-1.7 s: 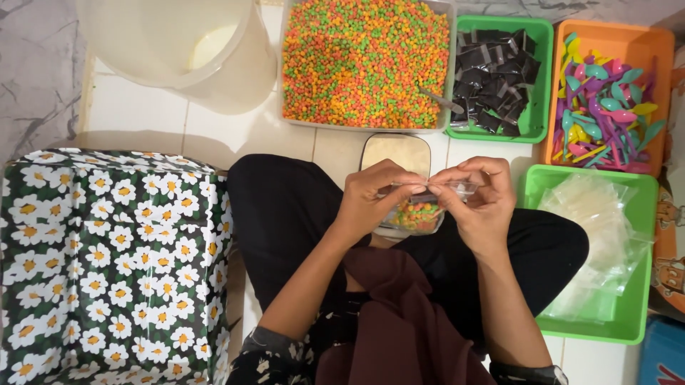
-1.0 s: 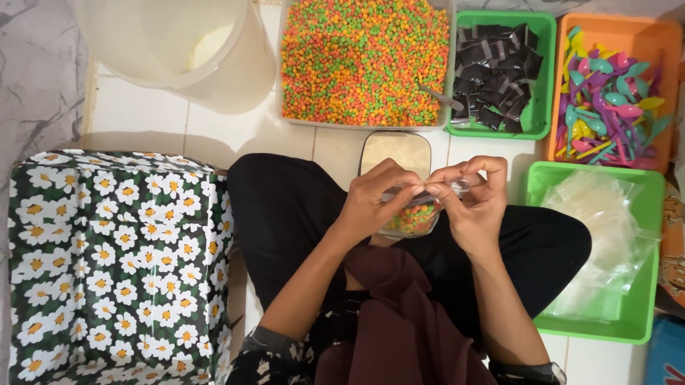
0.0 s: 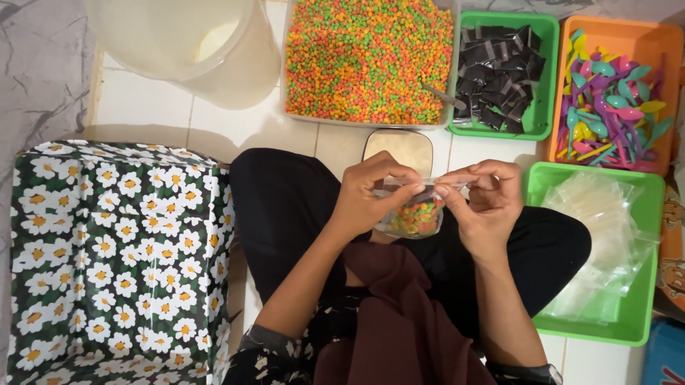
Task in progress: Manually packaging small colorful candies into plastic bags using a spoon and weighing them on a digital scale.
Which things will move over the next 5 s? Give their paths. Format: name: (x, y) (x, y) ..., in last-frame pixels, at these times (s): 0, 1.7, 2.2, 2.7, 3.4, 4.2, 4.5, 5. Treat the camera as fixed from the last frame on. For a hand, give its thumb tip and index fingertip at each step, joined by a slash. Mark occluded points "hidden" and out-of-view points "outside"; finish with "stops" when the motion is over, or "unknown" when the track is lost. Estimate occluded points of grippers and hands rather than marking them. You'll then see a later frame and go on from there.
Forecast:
clear zip bag of candies: (415, 210) (84, 373) outside (67, 322) stops
clear zip bag: hidden hidden hidden hidden hidden (662, 290) outside (488, 182)
left hand: (420, 188)/(419, 178) outside outside (94, 242)/(54, 237) (324, 171)/(324, 158) (334, 168)/(335, 156) (427, 195)/(437, 175) (450, 192)/(459, 156)

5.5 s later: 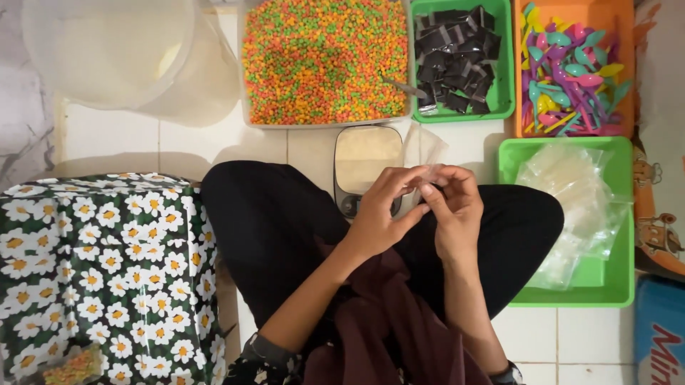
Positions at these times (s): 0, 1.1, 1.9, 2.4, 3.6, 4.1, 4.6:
clear zip bag: (422, 158) (423, 157) (382, 159) (399, 174) (426, 168) (504, 134) (497, 129)
left hand: (431, 206)/(428, 166) (420, 184)/(410, 187) (405, 187)/(391, 196) (412, 200)/(412, 143) (449, 179)/(435, 140) (518, 155)/(520, 105) (510, 150)/(506, 101)
right hand: (420, 186)/(438, 171) (414, 191)/(416, 187) (410, 175)/(400, 173) (421, 182)/(407, 164) (525, 125)/(525, 117) (532, 118)/(526, 118) (543, 94)/(552, 93)

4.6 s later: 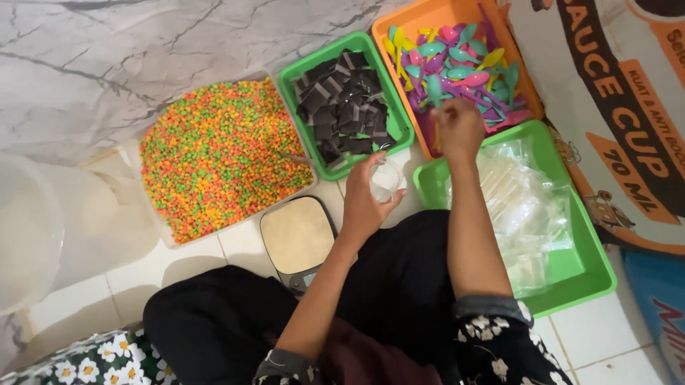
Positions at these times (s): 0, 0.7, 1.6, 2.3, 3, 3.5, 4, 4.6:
clear zip bag: (385, 179) (334, 249) (281, 286) (268, 263) (192, 243) (199, 227) (204, 214) (204, 214)
small teal plastic spoon: (437, 109) (329, 249) (287, 286) (260, 260) (189, 241) hidden hidden (201, 215)
metal spoon: (293, 158) (293, 158) (293, 158) (293, 158) (267, 161) (269, 181) (263, 163) (276, 172)
left hand: (407, 193)/(383, 152) (351, 247)/(325, 212) (313, 285)/(271, 251) (288, 259)/(245, 240) (217, 230)/(168, 228) (221, 218)/(171, 213) (232, 214)/(175, 199) (229, 210)/(180, 198)
right hand: (434, 115)/(442, 111) (344, 250)/(343, 243) (287, 290)/(277, 288) (288, 247)/(273, 243) (267, 160)/(263, 155) (280, 167)/(276, 159) (281, 141)/(280, 128) (283, 157)/(277, 149)

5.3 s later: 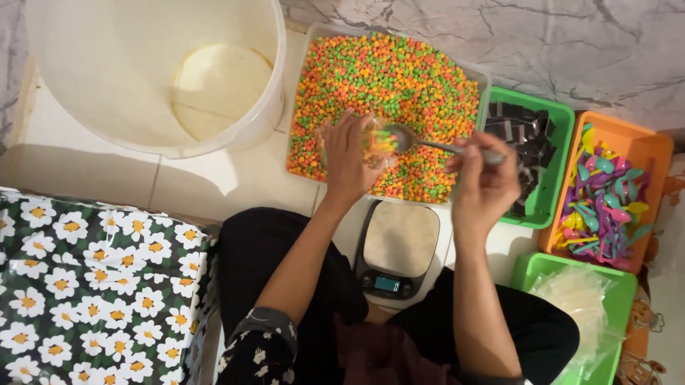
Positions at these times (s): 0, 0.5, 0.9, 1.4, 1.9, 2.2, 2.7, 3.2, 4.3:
clear zip bag: (374, 143) (375, 146) (377, 140) (367, 130) (344, 123) (360, 120) (377, 118) (374, 138) (452, 268)
small teal plastic spoon: hidden hidden hidden hidden (351, 125) (356, 128) (366, 132) (375, 137) hidden
metal spoon: (439, 145) (461, 150) (470, 143) (492, 150) (457, 159) (471, 147) (472, 129) (443, 159) (439, 164)
left hand: (385, 158)/(374, 114) (406, 161)/(379, 114) (396, 155)/(375, 107) (399, 159)/(361, 96) (331, 150)/(325, 75) (393, 157)/(359, 84) (408, 145)/(375, 81) (345, 150)/(380, 76) (447, 278)/(461, 215)
right hand: (477, 146)/(483, 134) (490, 152)/(491, 144) (517, 148)/(523, 141) (532, 166)/(541, 160) (484, 164)/(486, 156) (517, 158)/(523, 151) (528, 143)/(537, 135) (461, 168)/(476, 155) (490, 263)/(493, 262)

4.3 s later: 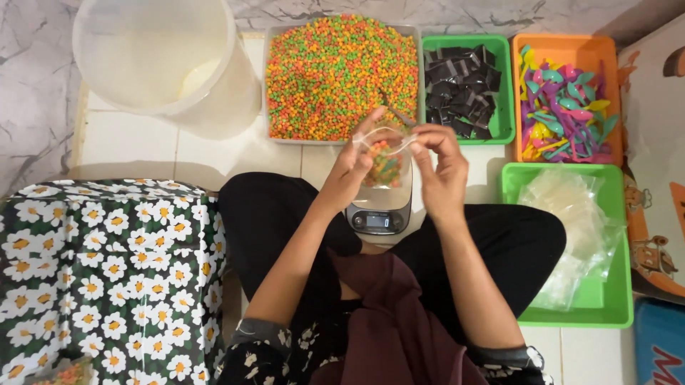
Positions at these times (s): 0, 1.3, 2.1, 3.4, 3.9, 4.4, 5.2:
clear zip bag: (383, 158) (382, 172) (382, 172) (381, 182) (401, 164) (421, 159) (431, 149)
left hand: (367, 156)/(378, 112) (315, 154)/(309, 143) (315, 160)/(309, 146) (409, 197)/(402, 155) (434, 171)/(425, 129) (461, 164)/(451, 123) (464, 141)/(461, 115)
right hand: (412, 144)/(414, 142) (458, 169)/(465, 159) (435, 160)/(439, 156) (494, 125)/(498, 117) (484, 90)/(485, 86) (462, 83)/(463, 75) (496, 73)/(501, 67)

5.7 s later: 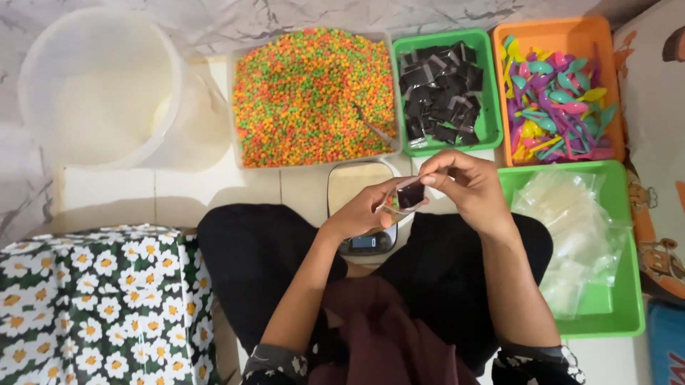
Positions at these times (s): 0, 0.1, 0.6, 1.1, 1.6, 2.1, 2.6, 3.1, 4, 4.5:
clear zip bag: (398, 201) (397, 208) (391, 218) (387, 226) (379, 233) (375, 239) (377, 237) (370, 235) (379, 219) (378, 224)
dark brown sachet: (410, 194) (404, 206) (390, 223) (377, 236) (376, 242) (374, 243) (372, 244) (370, 245) (381, 221) (372, 231)
left hand: (387, 228)/(420, 179) (383, 239)/(417, 189) (363, 257)/(404, 211) (366, 256)/(398, 205) (357, 248)/(397, 213) (370, 241)/(400, 238) (383, 240)/(401, 226) (369, 221)/(403, 207) (380, 232)/(379, 207) (367, 226)/(377, 222)
right hand: (420, 178)/(423, 171) (415, 189)/(416, 185) (409, 214)/(411, 213) (393, 232)/(391, 229) (379, 241)/(381, 238) (380, 248)/(368, 250) (386, 241)/(365, 237) (376, 258)/(366, 239) (385, 237)/(387, 228) (385, 241)/(380, 218)

